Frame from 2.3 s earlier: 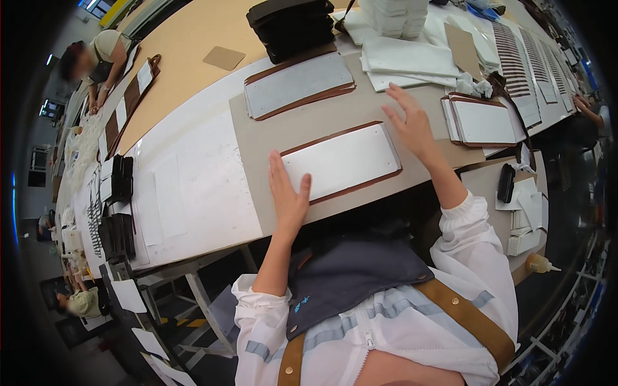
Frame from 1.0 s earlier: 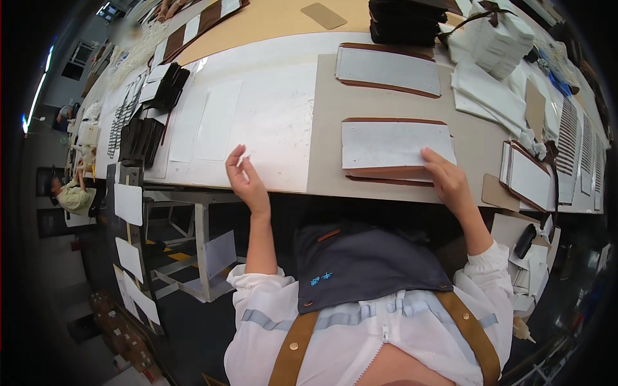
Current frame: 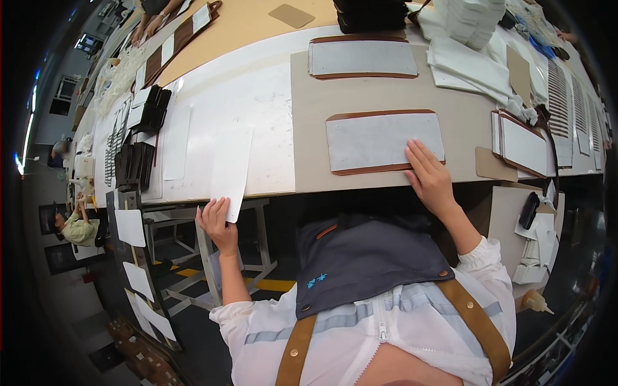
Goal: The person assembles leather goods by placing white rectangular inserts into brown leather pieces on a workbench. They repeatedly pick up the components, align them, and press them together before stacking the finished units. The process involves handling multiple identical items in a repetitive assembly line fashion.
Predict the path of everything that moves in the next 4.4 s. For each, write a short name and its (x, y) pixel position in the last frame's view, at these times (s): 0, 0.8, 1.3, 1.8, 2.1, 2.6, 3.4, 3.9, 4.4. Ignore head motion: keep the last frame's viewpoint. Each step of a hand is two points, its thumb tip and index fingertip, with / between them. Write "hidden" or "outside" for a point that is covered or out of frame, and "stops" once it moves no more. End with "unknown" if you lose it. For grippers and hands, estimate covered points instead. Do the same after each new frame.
brown leather panel with grey lining: (383, 141) (381, 118) stops
white rectangular insert: (232, 174) (368, 148) (384, 142) (387, 140) (386, 140) (386, 142) (389, 138) stops
left hand: (227, 211)/(226, 199) (313, 154)/(312, 141) (325, 149)/(319, 141) (332, 147)/(332, 139) stops
right hand: (409, 171)/(409, 149) (426, 151)/(426, 147) (435, 136)/(437, 131) (433, 135)/(435, 122) (432, 136)/(433, 122) (433, 135)/(434, 125) stops

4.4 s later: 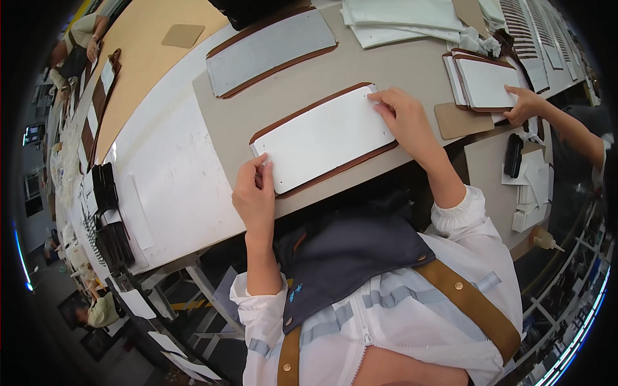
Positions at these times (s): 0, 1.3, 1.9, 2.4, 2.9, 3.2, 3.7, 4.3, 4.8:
white rectangular insert: (322, 139) (313, 139) (316, 151) (316, 151) (316, 151) (316, 151) (316, 151) hidden hidden
brown leather panel with grey lining: (271, 52) (271, 52) (271, 52) (271, 52) (268, 48) (256, 40) (302, 122) (317, 138) (317, 136)
left hand: (267, 166)/(264, 159) (309, 149)/(293, 120) (236, 132)/(211, 120) (229, 107)/(220, 93) (237, 84)/(238, 82) (229, 69)/(230, 63) (271, 159)/(279, 153) (285, 187)/(293, 175) (177, 244)/(154, 258)
right hand: (378, 108)/(373, 99) (314, 147)/(303, 118) (392, 107)/(383, 89) (386, 111)/(381, 95) (384, 114)/(379, 102) (383, 115)/(383, 96) (351, 108)/(336, 93) (380, 137)/(358, 129) (383, 141)/(379, 114)

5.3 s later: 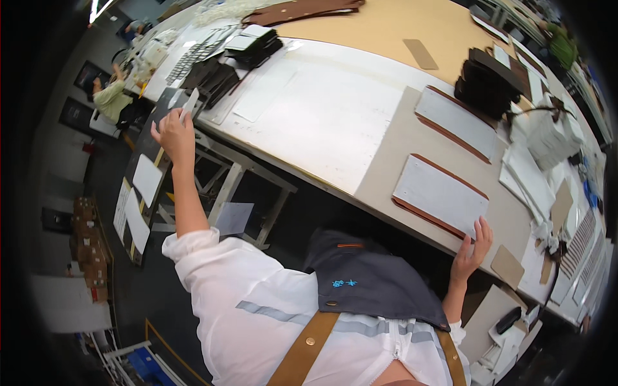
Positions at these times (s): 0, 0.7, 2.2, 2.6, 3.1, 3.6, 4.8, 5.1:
brown leather panel with grey lining: (440, 196) (462, 176) stops
white rectangular insert: (189, 104) (439, 194) stops
left hand: (186, 115)/(181, 115) (405, 170)/(407, 161) (399, 180)/(403, 171) stops
right hand: (467, 234)/(476, 221) (476, 227)/(477, 222) (476, 218)/(479, 212) stops

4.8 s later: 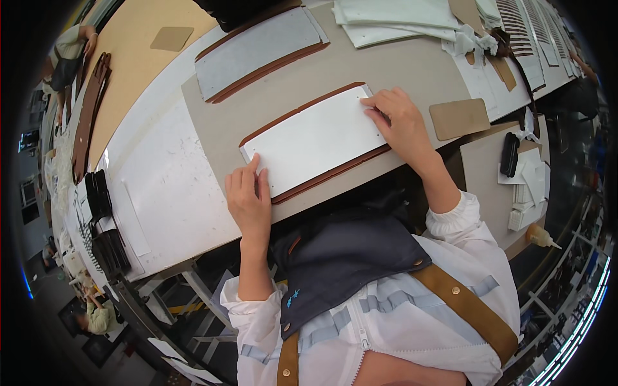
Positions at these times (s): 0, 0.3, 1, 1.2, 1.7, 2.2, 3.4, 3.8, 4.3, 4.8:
brown leather panel with grey lining: (302, 107) (302, 107) (302, 107) (302, 107) (302, 107) (302, 107) (320, 82) (458, 51) (504, 123) (504, 123)
white rectangular insert: (313, 141) (313, 141) (314, 141) (311, 143) (306, 143) (310, 137) (355, 117) (480, 85) (488, 98) (488, 98)
left hand: (262, 171)/(258, 156) (262, 173)/(257, 157) (262, 174)/(255, 158) (264, 184)/(253, 168) (281, 169)/(269, 139) (304, 156)/(273, 126) (313, 131)/(303, 115) (289, 128)/(288, 113) (272, 92)/(271, 88) (259, 73)/(259, 71)
right hand: (370, 113)/(369, 105) (370, 114)/(368, 105) (373, 110)/(369, 100) (369, 124)/(364, 105) (339, 147)/(325, 124) (329, 134)/(338, 90) (374, 137)/(364, 114) (502, 101)/(496, 91) (395, 113)/(409, 87) (361, 122)/(363, 103)

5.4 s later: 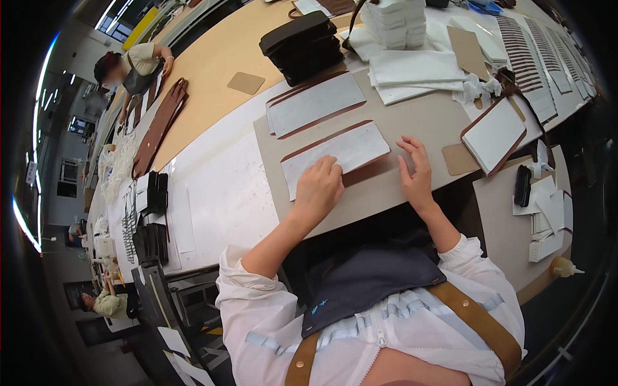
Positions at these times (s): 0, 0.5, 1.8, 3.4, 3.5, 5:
brown leather panel with grey lining: (335, 157) (348, 187) (355, 189) (357, 223) stops
brown leather panel with grey lining: (316, 103) (316, 103) (326, 146) stops
white rectangular insert: (174, 341) (174, 341) (174, 341) (174, 341) (172, 340) (346, 197)
left hand: (336, 177)/(336, 172) (356, 210)/(354, 208) (373, 222)/(364, 193) (192, 336)/(178, 340) (192, 341)/(179, 344) (303, 217)/(291, 199)
right hand: (401, 159)/(399, 144) (353, 125)/(349, 119) (356, 156)/(351, 153) (356, 173)/(345, 142) (355, 179)/(343, 148) (402, 176)/(401, 162)

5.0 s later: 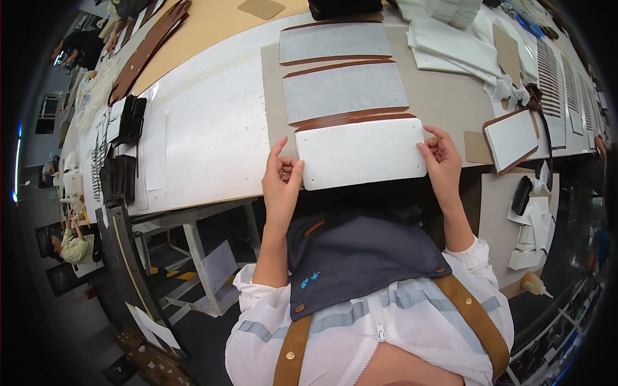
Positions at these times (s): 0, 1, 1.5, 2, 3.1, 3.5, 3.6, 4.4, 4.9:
left hand: (300, 164)/(290, 141) (303, 163)/(305, 151) unknown
right hand: (419, 145)/(422, 131) (416, 143)/(415, 133) (417, 142)/(417, 133) (417, 143)/(416, 133) (413, 145)/(413, 138) (413, 144)/(413, 138) (413, 144)/(413, 138) (416, 144)/(414, 134) (403, 144)/(402, 123)

